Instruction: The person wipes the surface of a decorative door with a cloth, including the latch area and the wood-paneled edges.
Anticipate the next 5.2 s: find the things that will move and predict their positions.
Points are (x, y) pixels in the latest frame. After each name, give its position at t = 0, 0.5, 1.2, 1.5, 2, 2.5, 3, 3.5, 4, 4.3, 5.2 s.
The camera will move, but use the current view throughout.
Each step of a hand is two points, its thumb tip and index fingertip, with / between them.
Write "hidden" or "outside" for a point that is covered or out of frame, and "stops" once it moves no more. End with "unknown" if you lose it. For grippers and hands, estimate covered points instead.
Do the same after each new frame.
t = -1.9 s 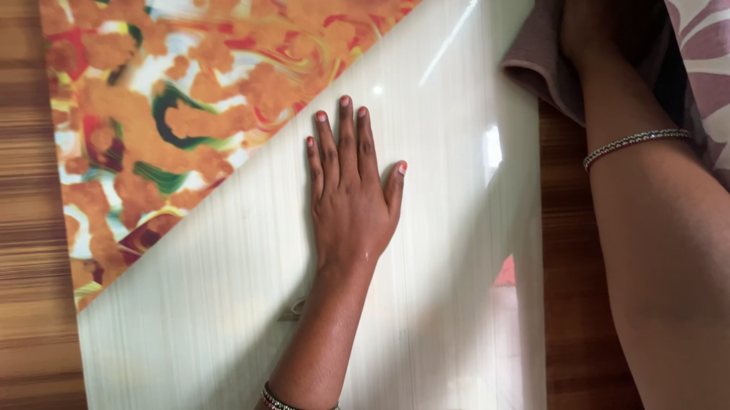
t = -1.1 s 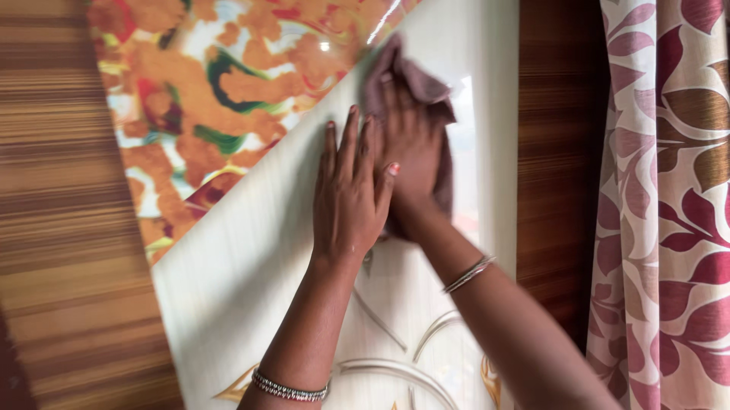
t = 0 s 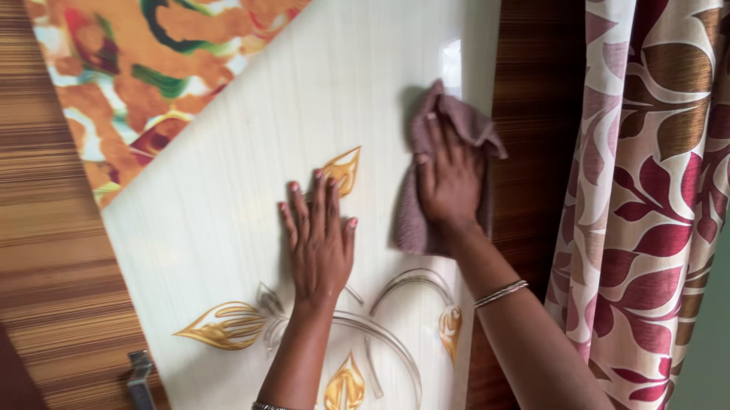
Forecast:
mauve cleaning cloth: (447, 169) (533, 175) (358, 248) (270, 266) (184, 348) (355, 330) (516, 302) (502, 370) (427, 355) (385, 323) outside
left hand: (354, 219)/(329, 179) (354, 244)/(326, 210) (334, 265)/(305, 225) (245, 297)/(218, 269) (177, 371)/(143, 352) (300, 344)/(279, 312) (389, 317)/(364, 287) (387, 316)/(362, 288) (397, 327)/(360, 290) (373, 353)/(343, 313) outside
right hand: (424, 154)/(433, 115) (523, 163)/(538, 129) (332, 254)/(333, 215) (242, 285)/(236, 238) (173, 384)/(159, 346) (337, 344)/(333, 309) (503, 282)/(526, 256) (491, 357)/(511, 336) (404, 354)/(420, 325) (348, 341)/(360, 307) outside

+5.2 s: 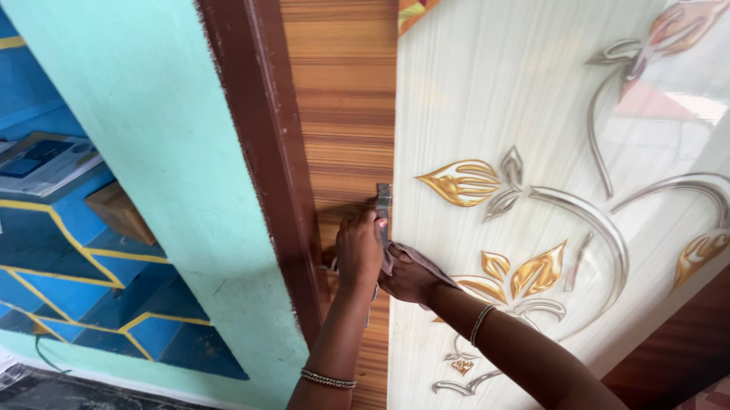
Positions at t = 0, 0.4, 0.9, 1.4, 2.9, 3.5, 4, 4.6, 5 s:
mauve cleaning cloth: (413, 260) (344, 211) (353, 43) (394, 101) (409, 230) (435, 251) (401, 259) (459, 205) (423, 204)
left hand: (376, 223)/(374, 221) (337, 233)/(334, 217) (325, 223)/(315, 195) (345, 221)/(335, 193) (360, 238)/(357, 210) (355, 258)/(358, 236) (363, 261)/(368, 239) (370, 249)/(374, 234) (376, 251)/(373, 230)
right hand: (380, 283)/(372, 267) (331, 240)/(329, 218) (310, 15)/outside (356, 107)/(354, 55) (396, 249)/(387, 230) (423, 266)/(403, 249) (401, 274)/(381, 261) (442, 208)/(420, 189) (414, 209)/(375, 200)

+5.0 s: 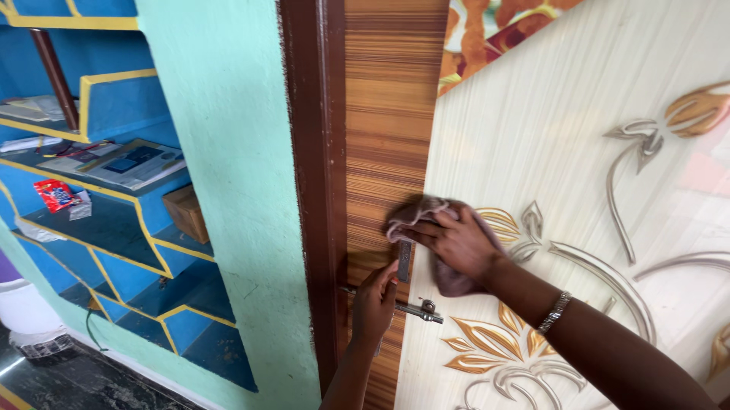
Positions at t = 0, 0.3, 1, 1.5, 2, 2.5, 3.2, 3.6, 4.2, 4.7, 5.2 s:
mauve cleaning cloth: (445, 241) (424, 239) (420, 301) (605, 252) (480, 208) (413, 164) outside outside (514, 288) (454, 299) (421, 303)
left hand: (396, 278)/(397, 259) (394, 278)/(392, 256) (379, 278)/(379, 258) (409, 239)/(409, 244) (406, 242)/(405, 245) (407, 239)/(407, 244) (407, 245)/(411, 250) (408, 242)/(411, 249) (405, 243)/(406, 246) (407, 249)/(403, 244) (408, 248)/(405, 239)
right hand: (437, 245)/(402, 231) (408, 238)/(391, 233) (431, 306)/(414, 299) (585, 254)/(592, 218) (441, 200)/(462, 164) (391, 170)/(383, 137) outside outside (487, 286)/(502, 258) (441, 316)/(434, 303) (387, 320)/(386, 307)

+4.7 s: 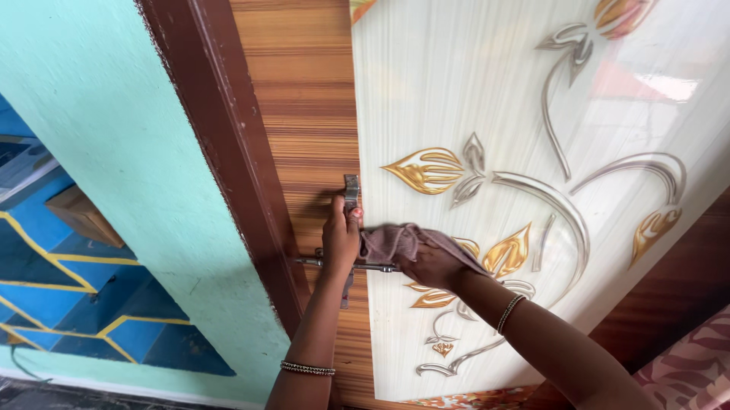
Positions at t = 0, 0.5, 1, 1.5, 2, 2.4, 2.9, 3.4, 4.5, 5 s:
mauve cleaning cloth: (411, 246) (380, 257) (318, 255) (423, 281) (377, 291) (365, 296) (403, 308) (400, 243) (633, 280) (615, 210)
metal latch hasp: (347, 289) (344, 285) (342, 281) (340, 277) (333, 297) (334, 296) (337, 287) stops
left hand: (355, 207)/(350, 203) (356, 206)/(351, 197) (353, 209)/(348, 198) (333, 272)/(327, 265) (320, 302)/(318, 293) (323, 302)/(321, 295) (327, 293)/(322, 295) (373, 250)/(372, 242) (538, 223)/(535, 188) (532, 223)/(536, 193)
right hand: (401, 266)/(392, 254) (349, 281)/(346, 269) (324, 283)/(315, 269) (422, 297)/(402, 272) (375, 306)/(373, 297) (362, 306)/(361, 300) (412, 322)/(399, 317) (396, 266)/(383, 237) (613, 256)/(641, 252) (598, 195)/(627, 170)

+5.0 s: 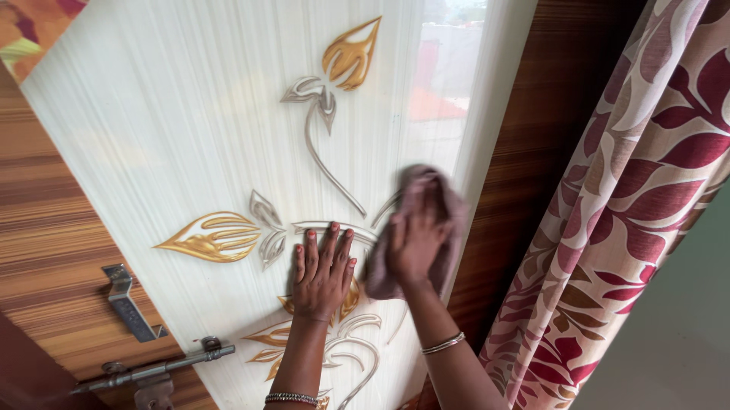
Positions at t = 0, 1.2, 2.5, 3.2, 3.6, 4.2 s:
mauve cleaning cloth: (416, 230) (431, 321) (407, 361) (451, 280) (441, 336) (376, 347)
left hand: (352, 260)/(348, 231) (353, 255)/(349, 229) (330, 303)/(336, 281) (331, 308)/(336, 286) stops
right hand: (400, 220)/(417, 192) (442, 298)/(456, 301) (429, 334)/(437, 336) (437, 268)/(461, 257) (458, 309)/(471, 309) (384, 326)/(400, 333)

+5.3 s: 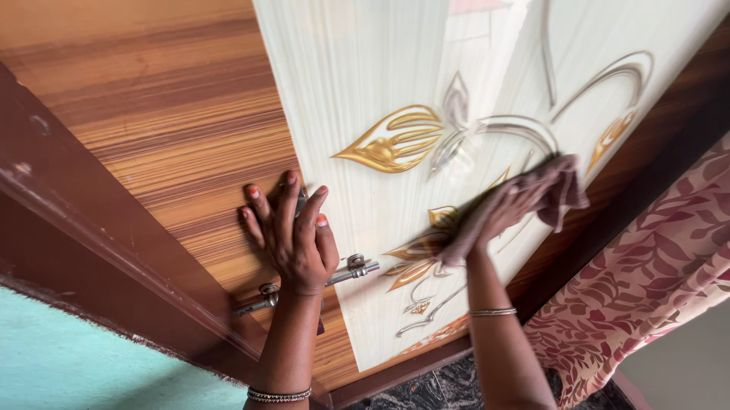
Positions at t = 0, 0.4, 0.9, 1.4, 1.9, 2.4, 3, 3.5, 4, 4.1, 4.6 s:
mauve cleaning cloth: (525, 205) (495, 203) (358, 146) (368, 229) (449, 239) (400, 302) (368, 296) (374, 284) (379, 293) (382, 293) (404, 298)
left hand: (317, 214)/(319, 185) (321, 218)/(317, 186) (328, 230)/(305, 182) (321, 228)/(305, 188) (315, 241)/(309, 208) (311, 241)/(314, 206) (322, 248)/(312, 213) (329, 254)/(307, 246) (339, 282)/(325, 277) (359, 298)/(347, 294) (397, 331)/(379, 329)
right hand: (551, 198)/(554, 167) (523, 194)/(525, 172) (306, 162)/(324, 112) (337, 231)/(335, 202) (425, 252)/(405, 230) (392, 325)/(370, 314) (364, 315)/(344, 301) (376, 302)/(359, 284) (368, 307)/(347, 299) (369, 305)/(350, 298) (382, 305)/(378, 298)

